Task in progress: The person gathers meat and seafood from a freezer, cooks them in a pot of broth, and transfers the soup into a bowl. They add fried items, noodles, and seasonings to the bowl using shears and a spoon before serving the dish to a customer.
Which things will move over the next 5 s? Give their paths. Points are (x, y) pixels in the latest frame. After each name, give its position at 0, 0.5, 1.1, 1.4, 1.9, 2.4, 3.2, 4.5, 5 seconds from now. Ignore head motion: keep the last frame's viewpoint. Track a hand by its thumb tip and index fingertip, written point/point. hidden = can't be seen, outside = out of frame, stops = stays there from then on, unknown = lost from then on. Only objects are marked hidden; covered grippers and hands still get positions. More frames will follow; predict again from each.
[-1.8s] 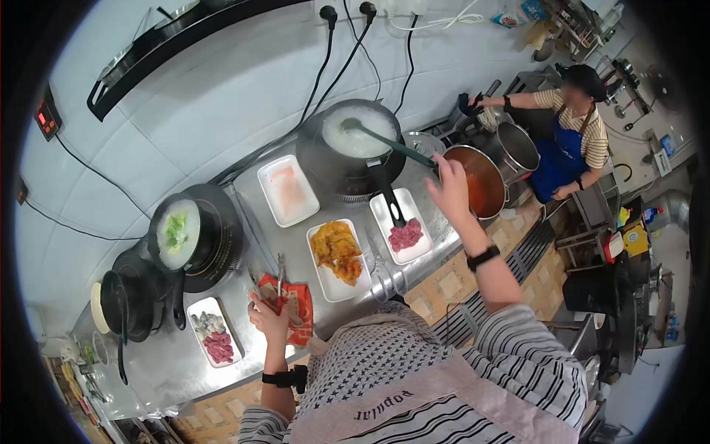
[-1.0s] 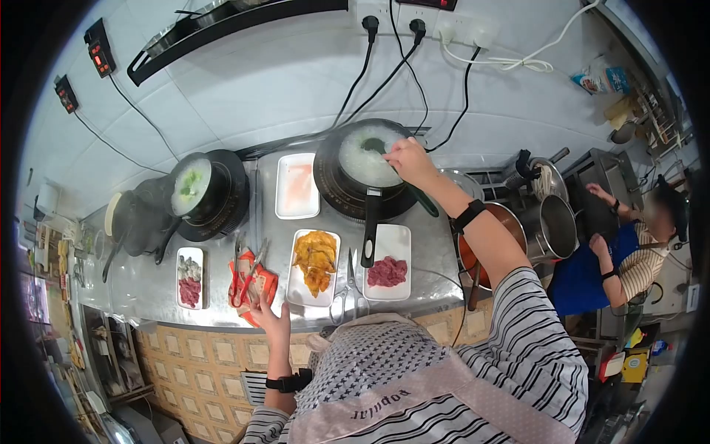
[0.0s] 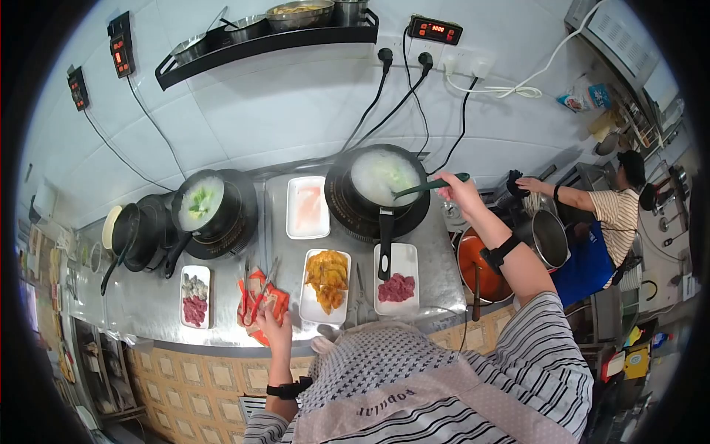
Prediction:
dark green ladle: (427, 185) (433, 175) (415, 187) (428, 182) (427, 198) (408, 184) (429, 184) hidden hidden
white rectangular tray with pink stains: (396, 279) (396, 279) (397, 278) (384, 285) (308, 258) (352, 178) (355, 144) hidden hidden
pile of raw red meat slices: (396, 289) (396, 289) (397, 288) (382, 295) (311, 269) (354, 188) (391, 180) hidden hidden
left hand: (286, 314)/(270, 303) (322, 308)/(319, 297) (379, 307)/(373, 298) (357, 310)/(360, 299) (291, 300)/(290, 285) (330, 203)/(329, 192) (324, 166)/(327, 150) (401, 379)/(400, 371) (447, 423)/(451, 414)
right hand: (443, 174)/(437, 181) (460, 172)/(454, 172) (423, 207)/(422, 195) (441, 168)/(437, 178) (446, 227)/(442, 212) (451, 216)/(444, 195) (458, 210)/(455, 191) (414, 441)/(411, 436) outside

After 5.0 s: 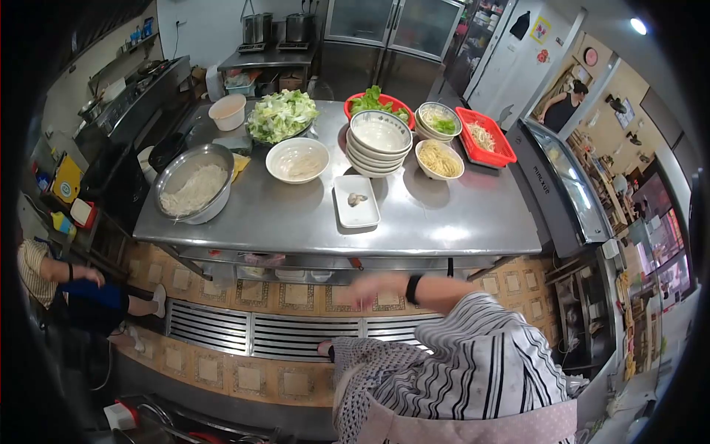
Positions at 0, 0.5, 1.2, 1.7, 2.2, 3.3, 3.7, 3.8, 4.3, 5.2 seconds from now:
white bowl with patterned rim: (380, 132) (381, 137) (266, 170) outside outside stops
left hand: (269, 443)/(261, 440) (310, 432)/(300, 430) outside outside outside outside stops
right hand: (348, 299)/(349, 301) (410, 126)/(409, 131) (270, 150)/(275, 140) outside unknown

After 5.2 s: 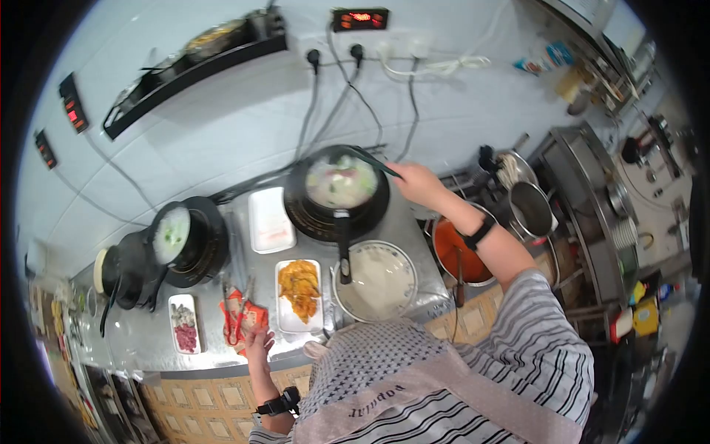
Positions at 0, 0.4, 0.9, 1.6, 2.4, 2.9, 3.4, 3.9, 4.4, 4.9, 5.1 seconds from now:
dark green ladle: (375, 162) (375, 180) (369, 182) (369, 192) (361, 187) (346, 192) (371, 182) (378, 183) (362, 199) (370, 173) (362, 189)
right hand: (397, 179)/(388, 167) (403, 198)/(405, 194) (398, 180)/(397, 184) (395, 198)/(400, 199) (389, 216)/(383, 198) (383, 212)/(367, 197) (398, 196)/(393, 187) (410, 200)/(404, 196) (398, 204)/(392, 205) (391, 197)/(391, 182) (387, 213)/(385, 199)

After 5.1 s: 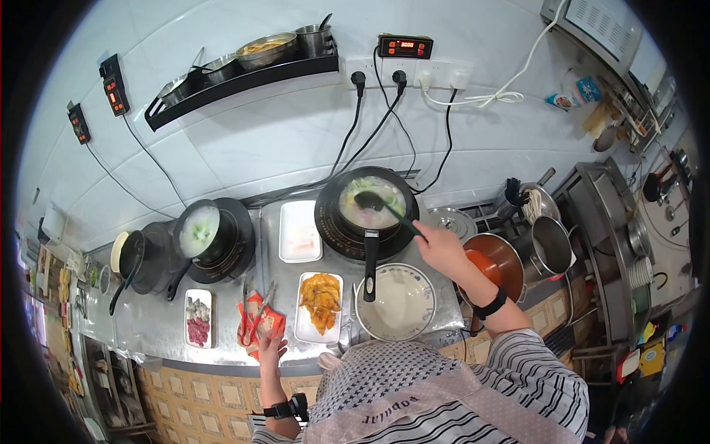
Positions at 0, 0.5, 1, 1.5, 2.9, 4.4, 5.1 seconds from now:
dark green ladle: (394, 212) (400, 200) (406, 211) (411, 209) (408, 209) (406, 201) (412, 195)
left hand: (277, 337)/(273, 330) (277, 338)/(274, 332) (277, 339)/(274, 332) (279, 338)/(277, 332) (285, 337)/(283, 332) (362, 262)/(359, 259) (376, 256)/(376, 260)
right hand: (417, 238)/(417, 225) (416, 220)/(413, 207) (433, 237)/(423, 220) (432, 248)/(431, 230) (419, 259)/(423, 234) (418, 237)/(416, 220) (426, 210)/(420, 202)

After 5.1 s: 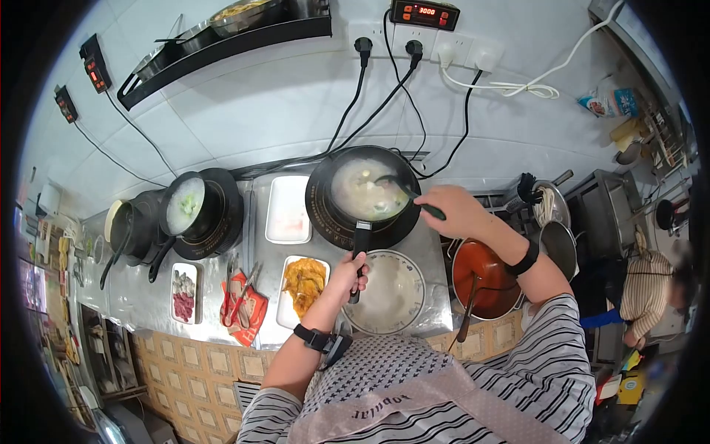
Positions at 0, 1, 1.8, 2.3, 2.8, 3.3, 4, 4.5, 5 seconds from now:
dark green ladle: (412, 193) (395, 196) (400, 195) (409, 269) (440, 318) (448, 320) (392, 315) (381, 266) (354, 214)
black saucepan: (369, 193) (368, 190) (365, 192) (347, 252) (345, 301) (354, 289) (368, 271) (354, 244) (357, 189)
left hand: (364, 253)/(363, 258) (365, 253)/(366, 258) (365, 256)/(359, 258) (328, 331)/(322, 329) (331, 376)/(325, 375) (340, 370)/(332, 365) (335, 356)/(324, 352) (332, 325)/(326, 327) (300, 244)/(307, 251)
right hand: (426, 214)/(420, 203) (409, 233)/(404, 218) (406, 227)/(405, 211) (449, 280)/(437, 278) (485, 334)/(472, 333) (476, 342)/(470, 339) (421, 378)/(413, 372) (414, 319)/(407, 299) (434, 124)/(442, 95)

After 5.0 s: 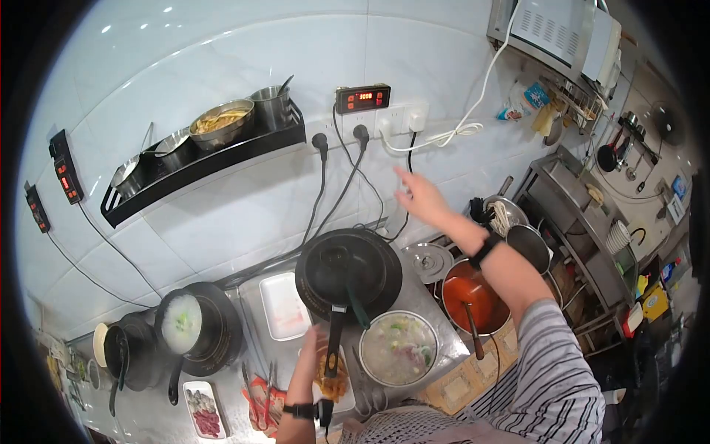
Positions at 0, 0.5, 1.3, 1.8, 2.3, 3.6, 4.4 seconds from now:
white rectangular tray: (335, 375) (335, 375) (392, 394) (419, 371) (400, 401) (285, 308) (285, 308)
pile of golden fried pieces: (332, 372) (332, 372) (377, 386) (392, 354) (385, 349) stops
left hand: (314, 332)/(321, 336) (317, 408)/(307, 407) (358, 433)/(347, 427) (391, 390)/(381, 383) outside/(359, 443) (274, 382)/(268, 376) (271, 405)/(270, 402)
right hand: (399, 194)/(398, 168) (389, 145)/(382, 119) (502, 308)/(491, 305) (488, 325)/(478, 324) (472, 329)/(465, 330) (338, 148)/(343, 129) (453, 181)/(444, 187)

